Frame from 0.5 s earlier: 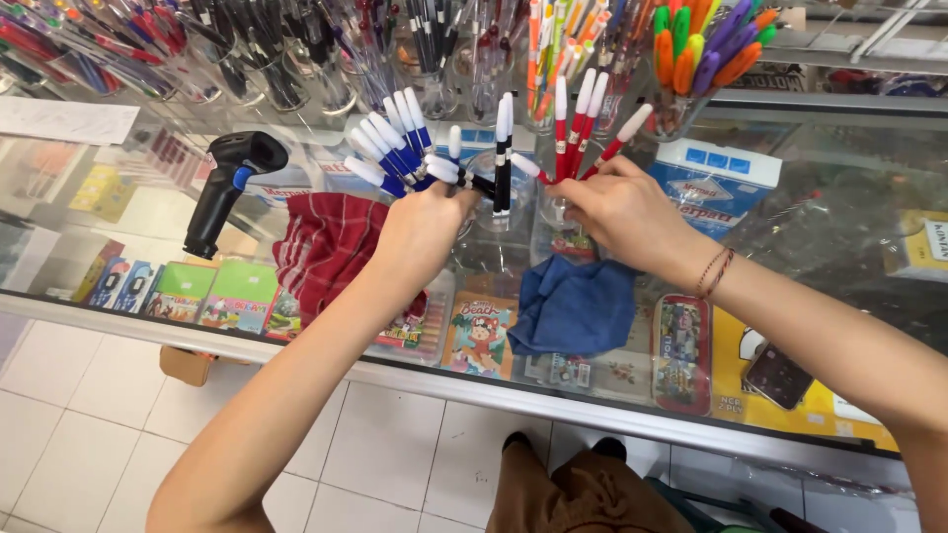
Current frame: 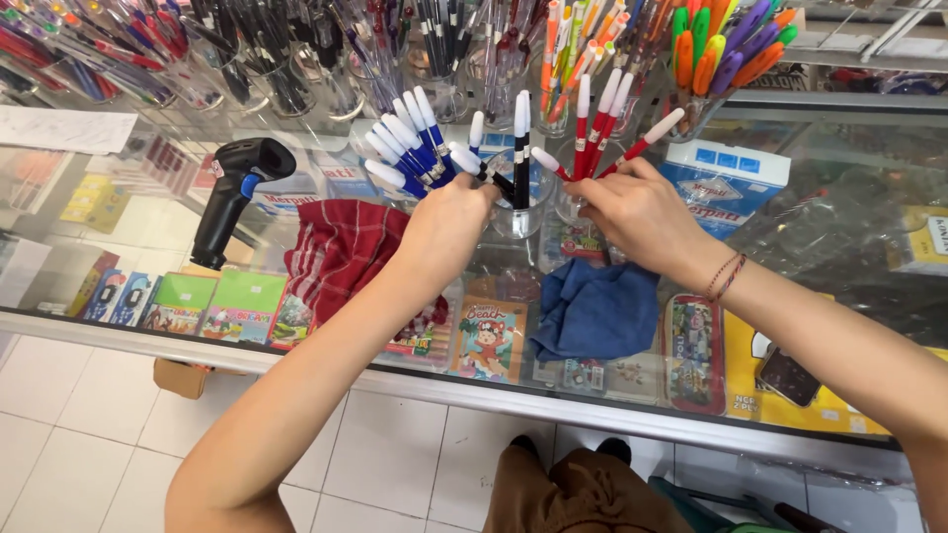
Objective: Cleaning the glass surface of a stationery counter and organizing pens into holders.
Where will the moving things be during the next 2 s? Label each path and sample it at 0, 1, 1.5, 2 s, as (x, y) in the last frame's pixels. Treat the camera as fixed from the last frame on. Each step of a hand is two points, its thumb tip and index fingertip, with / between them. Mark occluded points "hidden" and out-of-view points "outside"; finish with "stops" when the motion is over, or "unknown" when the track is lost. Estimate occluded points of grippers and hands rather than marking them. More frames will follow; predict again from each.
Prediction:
blue cloth: (597, 311) (594, 318) (761, 382) (867, 410)
left hand: (486, 214)/(491, 200) (531, 335)/(541, 297) (672, 381)/(707, 356) (820, 495)/(869, 427)
right hand: (588, 212)/(573, 192) (618, 331)/(608, 286) (829, 403)/(828, 360) (909, 487)/(895, 405)

